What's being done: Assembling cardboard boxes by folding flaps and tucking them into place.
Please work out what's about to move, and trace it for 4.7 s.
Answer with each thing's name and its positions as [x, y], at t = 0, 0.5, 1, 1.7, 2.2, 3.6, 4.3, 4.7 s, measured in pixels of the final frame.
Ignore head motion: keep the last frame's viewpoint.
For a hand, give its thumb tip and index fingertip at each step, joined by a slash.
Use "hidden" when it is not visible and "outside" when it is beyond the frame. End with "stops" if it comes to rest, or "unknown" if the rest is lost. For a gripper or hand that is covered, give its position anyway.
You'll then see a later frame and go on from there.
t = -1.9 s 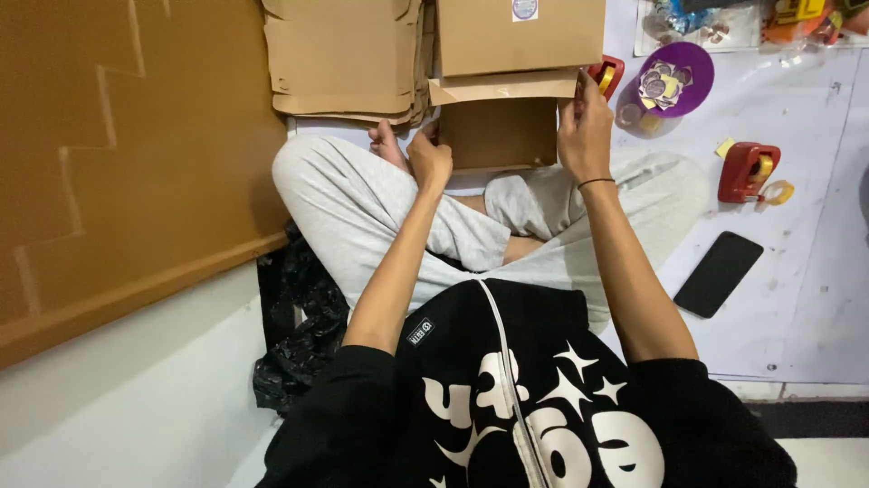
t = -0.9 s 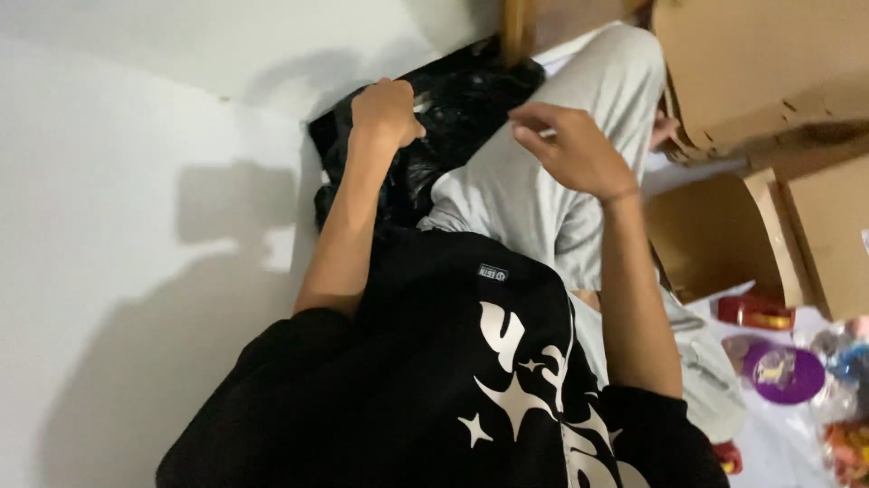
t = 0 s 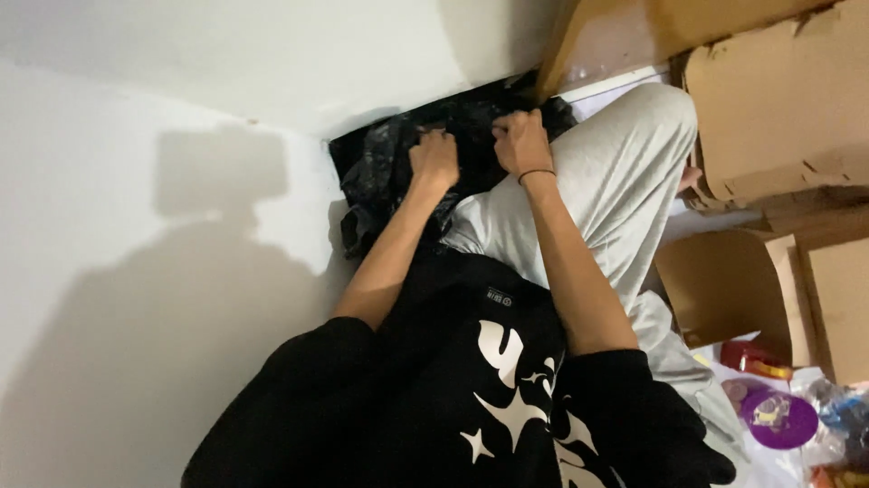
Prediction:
black plastic bag: [478, 125] [499, 109] [515, 122] [546, 104] [771, 348] outside outside outside
left hand: [450, 165]/[446, 144] [474, 144]/[452, 116] [457, 150]/[464, 105] [445, 98]/[492, 111] [443, 177]/[450, 129] outside outside outside
right hand: [497, 134]/[492, 126] [532, 108]/[522, 99] [583, 110]/[578, 101] [653, 106]/[643, 95] outside outside outside outside

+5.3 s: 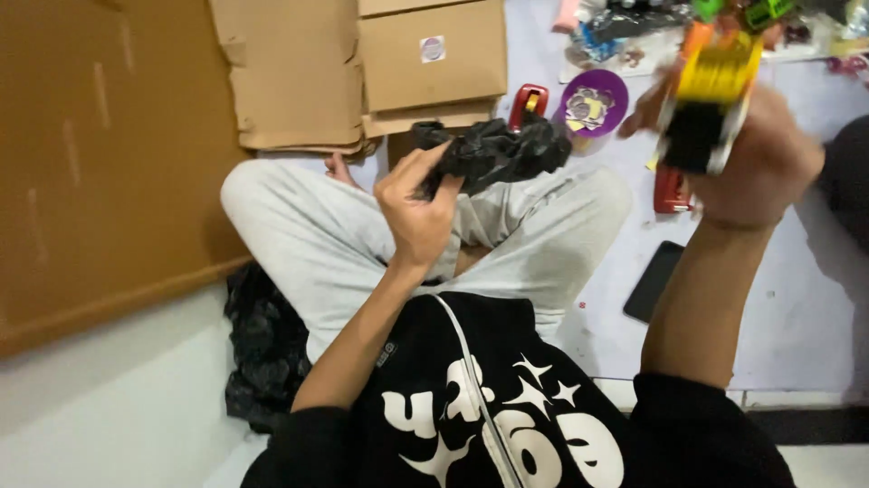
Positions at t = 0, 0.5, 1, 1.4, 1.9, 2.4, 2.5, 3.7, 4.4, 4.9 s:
black plastic bag: [492, 152] [393, 230] [376, 215] [390, 244] [391, 253] [410, 200] [440, 183] [429, 198] [418, 200] [425, 193]
yellow toy bus: [709, 98] [455, 239] [428, 244] [446, 213] [436, 240] hidden hidden hidden hidden hidden
left hand: [457, 175]/[455, 146] [362, 208]/[367, 199] [381, 213]/[386, 203] [358, 215]/[359, 194] [381, 213]/[372, 186] [436, 271]/[448, 250] [453, 290]/[471, 273] [372, 186]/[390, 165] [393, 183]/[400, 170] [420, 217]/[366, 142]
right hand: [749, 124]/[673, 84] [470, 246]/[437, 217] [457, 242]/[417, 226] [448, 207]/[434, 193] [441, 231]/[416, 230] [438, 232]/[457, 233] [437, 230]/[454, 230] [514, 173]/[496, 152] [437, 198]/[421, 158] [438, 213]/[430, 162]

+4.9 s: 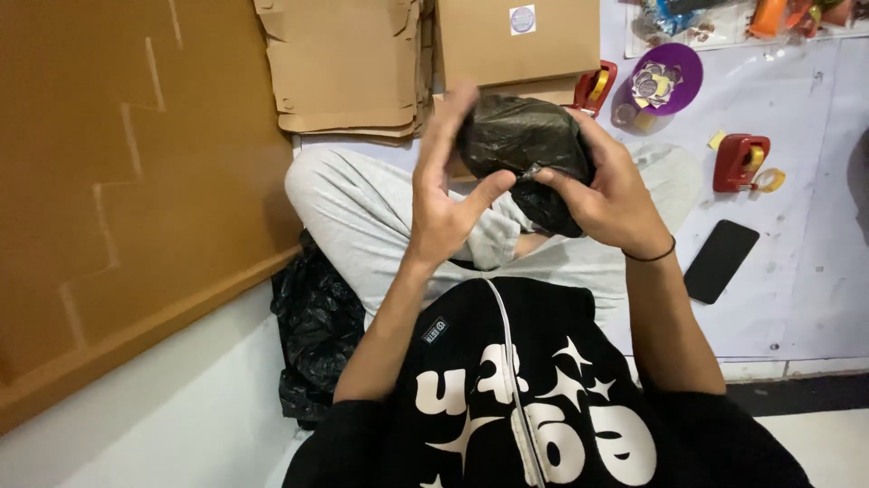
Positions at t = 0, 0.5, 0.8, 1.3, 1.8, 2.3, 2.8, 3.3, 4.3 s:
black plastic bag: [527, 152] [521, 147] [522, 145] [522, 143] [511, 133] [505, 128] [520, 169] [480, 137] [498, 168]
left hand: [521, 177]/[472, 88] [500, 152]/[480, 109] [483, 144]/[477, 117] [491, 149]/[477, 121] [462, 125]/[423, 104] [484, 137]/[472, 106] [498, 188]/[494, 139] [480, 168]/[455, 123] [490, 183]/[476, 150]
right hand: [533, 176]/[534, 117] [515, 173]/[535, 90] [503, 190]/[566, 87] [535, 158]/[523, 160] [606, 133]/[604, 145] [493, 187]/[501, 124] [542, 146]/[505, 135] [514, 163]/[478, 175] [545, 153]/[516, 141]

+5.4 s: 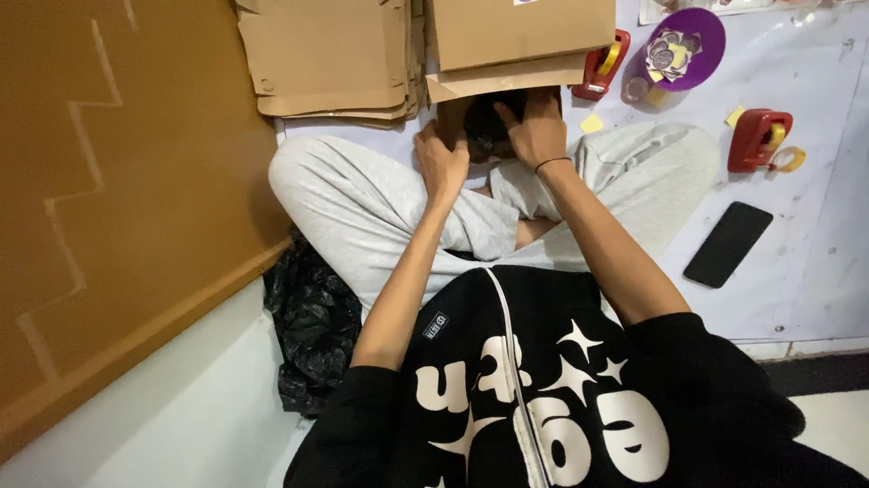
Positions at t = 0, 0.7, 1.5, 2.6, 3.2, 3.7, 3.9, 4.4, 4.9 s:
brown cardboard box with round sticker: [497, 115] [496, 118] [505, 122] [501, 122] [516, 147] hidden hidden hidden hidden
left hand: [459, 137]/[436, 123] [499, 141]/[483, 149] [493, 148]/[478, 129] [449, 125]/[439, 116] [446, 141]/[423, 109] [308, 189]/[410, 115] [474, 213]/[470, 126] [448, 101]/[481, 47] [572, 156]/[539, 56]
right hand: [500, 106]/[531, 81] [501, 111]/[505, 101] [562, 104]/[565, 111] [548, 109]/[568, 94] [566, 133]/[569, 137] [693, 105]/[658, 72] [664, 91]/[632, 70] [600, 210]/outside [597, 131]/outside

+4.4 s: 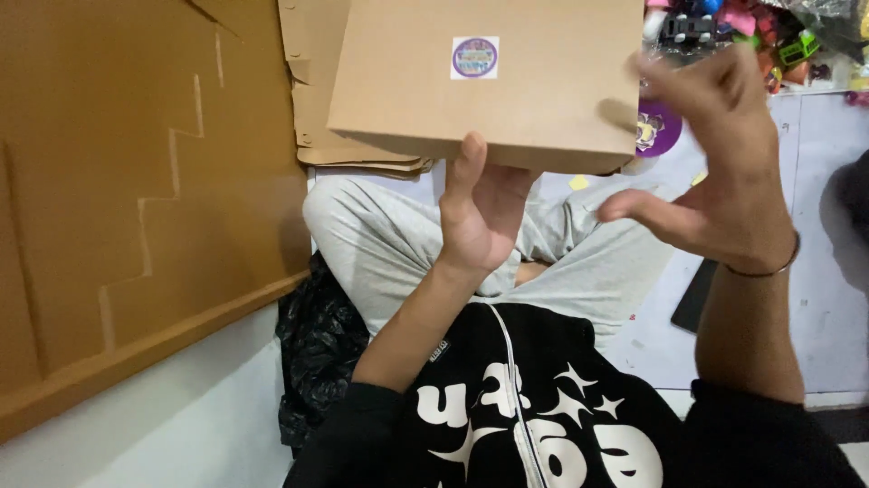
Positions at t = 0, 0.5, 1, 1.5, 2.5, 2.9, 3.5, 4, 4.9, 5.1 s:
brown cardboard box with round sticker: [482, 75] [494, 74] [505, 73] [513, 73] [519, 80] [533, 75] [554, 65] [584, 67] [570, 91] [564, 90]
left hand: [471, 145]/[494, 110] [565, 190]/[537, 117] [559, 176]/[545, 116] [591, 178]/[585, 118] [602, 181]/[582, 105] [599, 194]/[574, 99] [624, 202]/[559, 91] [617, 216]/[536, 80] [566, 165]/[453, 53] [579, 176]/[479, 61]
right hand: [588, 230]/[634, 68] [582, 169]/[619, 77] [593, 187]/[637, 74] [602, 193]/[644, 68] [640, 181]/[647, 61] [623, 192]/[673, 58] [630, 181]/[673, 75] [604, 142]/[636, 24] [586, 220]/[615, 59] [538, 192]/[559, 39]

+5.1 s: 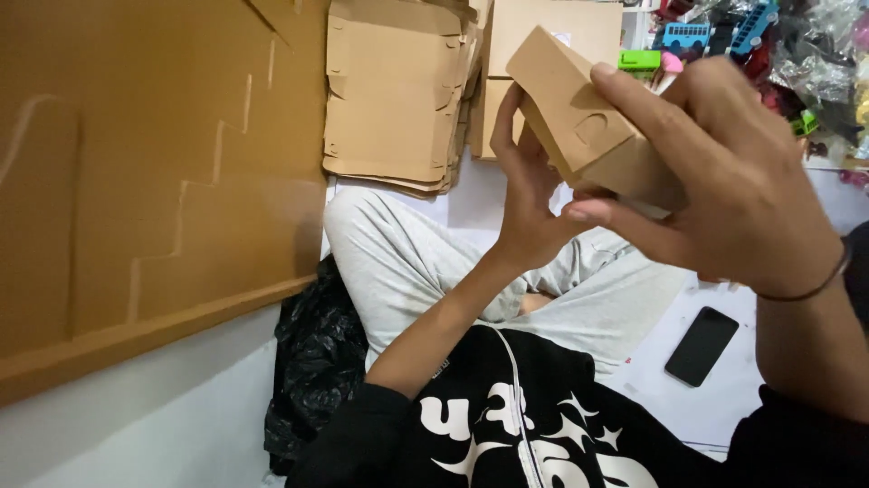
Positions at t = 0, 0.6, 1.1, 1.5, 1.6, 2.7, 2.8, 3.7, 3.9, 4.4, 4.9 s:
brown cardboard box with round sticker: [597, 125] [619, 139] [582, 158] [548, 176] [534, 187] [510, 199] [507, 203] [501, 204] [505, 201] [500, 200] [505, 194]
left hand: [605, 203]/[518, 95] [487, 154]/[504, 100] [466, 179]/[485, 147] [447, 209]/[458, 182] [440, 211]/[455, 186] [464, 194]/[458, 193] [465, 205]/[460, 201] [491, 222]/[465, 205] [504, 223]/[484, 202] [517, 230]/[510, 206] [590, 176]/[584, 167]
right hand: [568, 214]/[599, 80] [546, 216]/[547, 130] [581, 307]/[619, 124] [666, 182]/[635, 175] [642, 188]/[625, 174] [557, 205]/[552, 205] [555, 206]/[555, 202] [548, 213]/[565, 207] [552, 212]/[572, 202] [587, 198]/[585, 196] [607, 182]/[605, 192]

